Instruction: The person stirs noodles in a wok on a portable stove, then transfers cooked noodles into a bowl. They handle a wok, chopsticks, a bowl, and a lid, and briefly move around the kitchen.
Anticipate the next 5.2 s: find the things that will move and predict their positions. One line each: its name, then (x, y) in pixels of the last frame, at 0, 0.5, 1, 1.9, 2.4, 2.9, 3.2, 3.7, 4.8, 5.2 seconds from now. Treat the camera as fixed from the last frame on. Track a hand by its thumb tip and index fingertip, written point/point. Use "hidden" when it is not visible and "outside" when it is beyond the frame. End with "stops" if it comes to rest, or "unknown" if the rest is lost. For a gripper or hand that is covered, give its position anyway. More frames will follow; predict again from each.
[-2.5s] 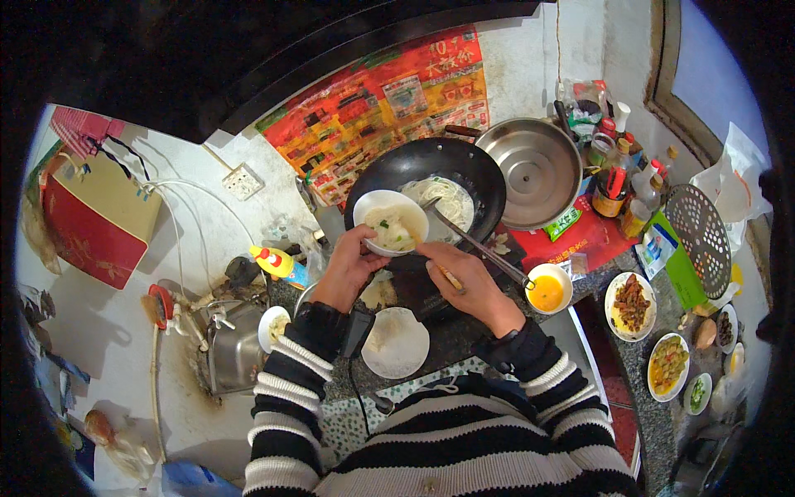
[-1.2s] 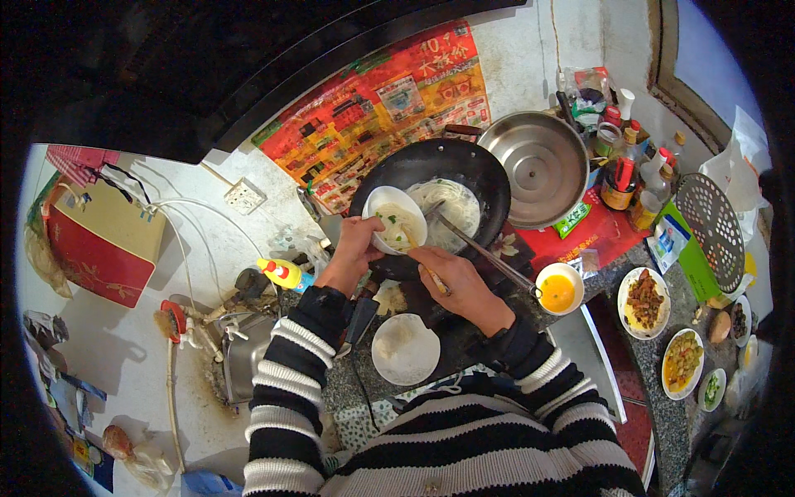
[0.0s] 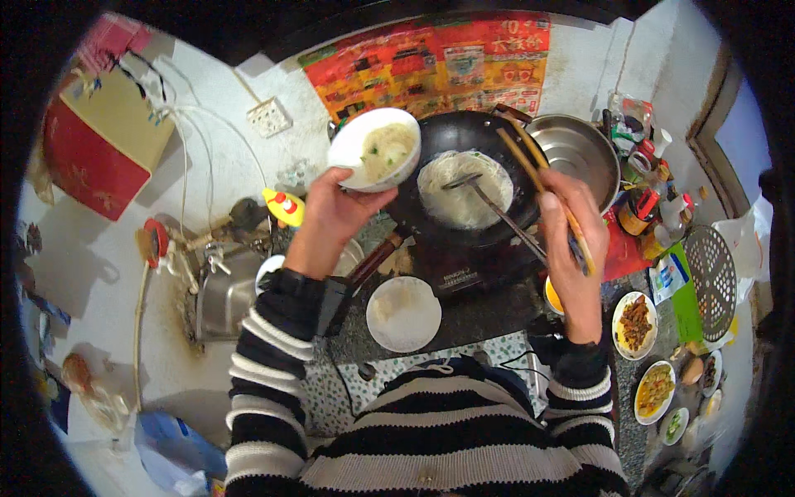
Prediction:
white bowl of noodle soup: (374, 149) (270, 298) (334, 343) (340, 335) stops
pair of wooden chopsticks: (547, 190) (580, 246) (394, 355) (327, 325) (339, 332) stops
stainless steel mixing bowl: (347, 258) (347, 258) (347, 258) (347, 258) (347, 258) (347, 258) (347, 258) (347, 258) (289, 258) (218, 310)
left hand: (351, 170)/(363, 150) (273, 324)/(278, 303) (345, 365)/(340, 353) (352, 392)/(356, 387) (366, 394)/(368, 387) (366, 376)/(363, 368) (389, 393)/(390, 388) (376, 381)/(381, 375) (281, 275)/(283, 275) (222, 324)/(221, 330)
right hand: (553, 198)/(548, 181) (601, 280)/(604, 244) (412, 363)/(398, 358) (359, 351)/(348, 342) (502, 292)/(497, 304) (500, 313)/(497, 321) (536, 317)/(534, 324) (490, 357)/(489, 359) (335, 377)/(339, 379) (222, 323)/(227, 317)

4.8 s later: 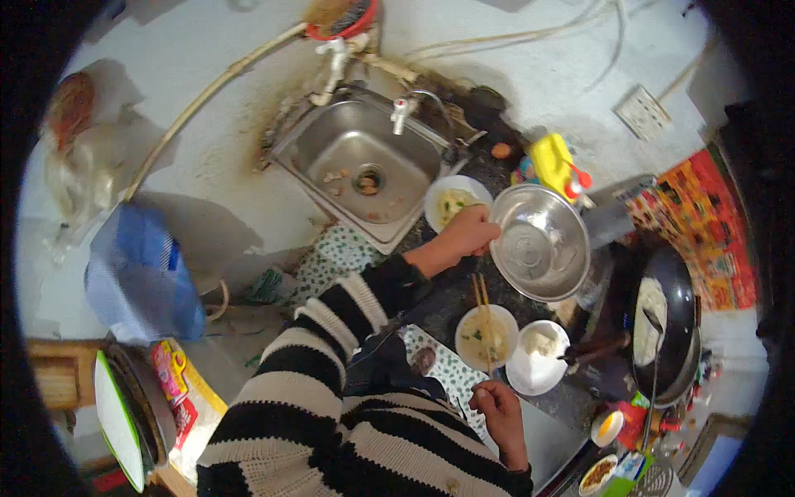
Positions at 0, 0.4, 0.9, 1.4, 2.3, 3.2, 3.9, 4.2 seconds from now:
stainless steel mixing bowl: (540, 242) (364, 177) (382, 154) (381, 161) (357, 160) (666, 299) (655, 266) (561, 275)
left hand: (496, 231)/(492, 229) (335, 185)/(326, 189) (358, 171)/(351, 172) (360, 177)/(354, 178) (310, 173)/(299, 179) (658, 285)/(654, 281) (631, 269)/(622, 276) (527, 269)/(521, 272)
right hand: (477, 391)/(474, 391) (383, 219)/(393, 215) (408, 127)/(418, 130) (416, 124)/(426, 129) (292, 263)/(296, 243) (597, 496)/(604, 484) (591, 496)/(599, 484) (597, 493)/(605, 480)

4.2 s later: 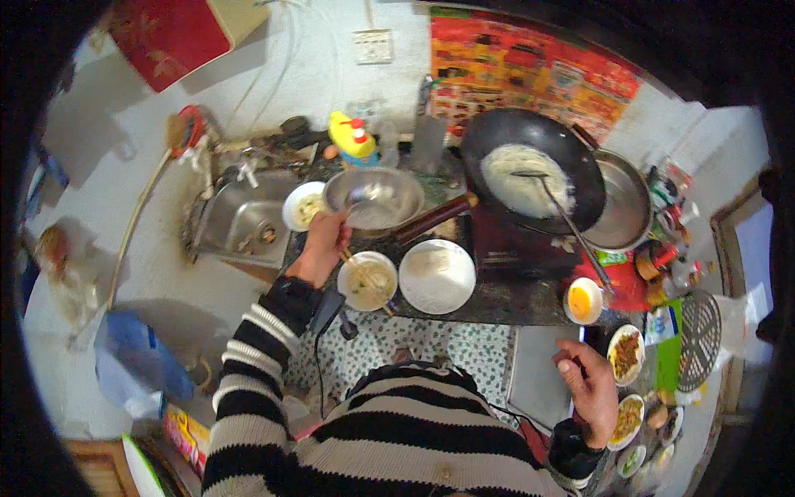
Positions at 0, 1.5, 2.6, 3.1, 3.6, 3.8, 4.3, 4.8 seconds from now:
stainless steel mixing bowl: (374, 199) (373, 218) stops
large steel wok lid: (615, 200) (645, 178) (539, 175) stops
left hand: (342, 213)/(339, 218) (376, 314)/(378, 310) (395, 407)/(403, 412) (359, 460)/(355, 455) outside outside outside outside
right hand: (563, 363)/(564, 343) (651, 245)/(668, 234) (603, 207)/(600, 183) (361, 375)/(356, 367) outside outside outside outside

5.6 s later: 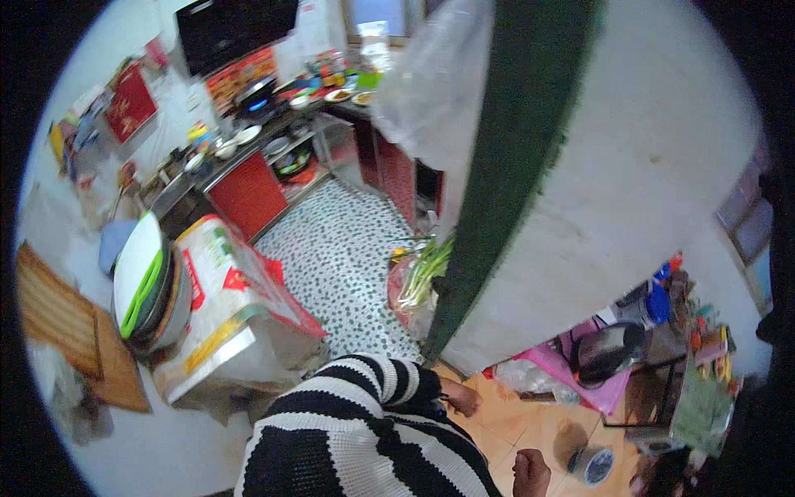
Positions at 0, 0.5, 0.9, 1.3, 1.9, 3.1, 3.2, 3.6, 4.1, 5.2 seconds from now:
left hand: (469, 417)/(469, 414) (403, 375)/(399, 379) (398, 376)/(394, 378) (397, 355)/(387, 357) (308, 265)/(311, 266) (250, 238)/(253, 241) (245, 229)/(247, 232) (242, 213)/(243, 217) (258, 192)/(260, 198) (284, 202)/(284, 209)
right hand: (523, 456)/(522, 454) (456, 389)/(458, 386) (459, 393)/(460, 389) (440, 381)/(441, 378) (306, 243)/(309, 242) (280, 125)/(283, 130) (280, 121)/(283, 126) (275, 120)/(279, 126) (276, 121)/(280, 125) (259, 142)/(261, 145)

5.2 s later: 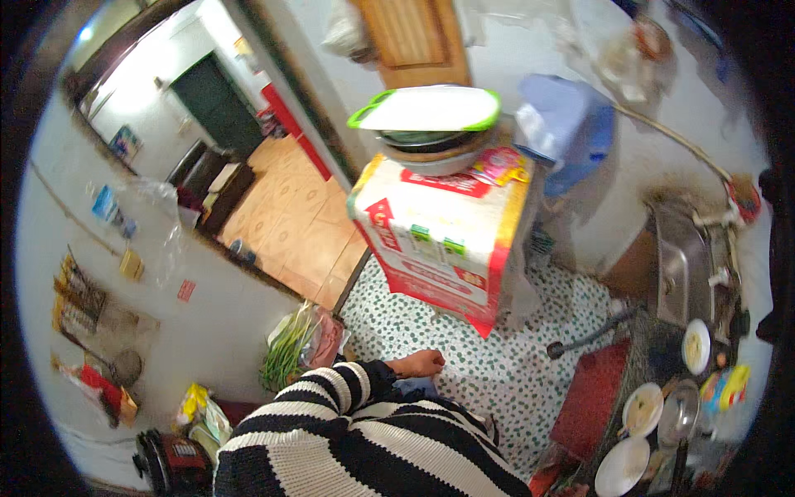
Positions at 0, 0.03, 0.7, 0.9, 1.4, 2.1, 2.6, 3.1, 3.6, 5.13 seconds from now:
left hand: (439, 370)/(442, 364) (435, 368)/(438, 362) (313, 263)/(314, 269) (297, 232)/(301, 236) (285, 227)/(287, 230) (252, 226)/(253, 227) (248, 241)/(249, 243) (245, 235)/(246, 234) (232, 234)/(233, 236) (236, 177)/(238, 179)
right hand: (576, 472)/(573, 471) (572, 462)/(568, 462) (309, 226)/(313, 229) (278, 215)/(283, 219) (280, 177)/(283, 180) (300, 183)/(305, 183) (283, 168)/(286, 167) (262, 168)/(264, 168) (245, 176)/(247, 176) (290, 143)/(290, 145)

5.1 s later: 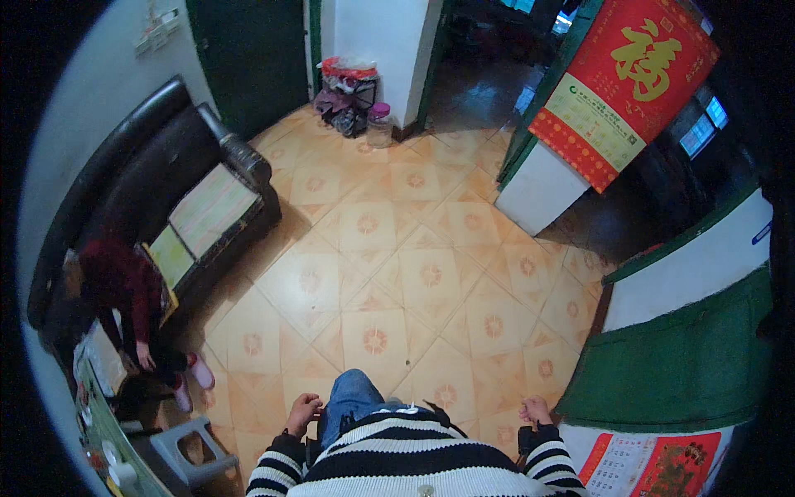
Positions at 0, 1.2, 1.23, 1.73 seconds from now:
left hand: (318, 403)/(318, 399) (391, 148)/(390, 152) (396, 142)/(394, 146) (418, 117)/(417, 120)
right hand: (522, 400)/(521, 406) (499, 189)/(499, 194) (499, 177)/(499, 183) (524, 14)/(515, 14)

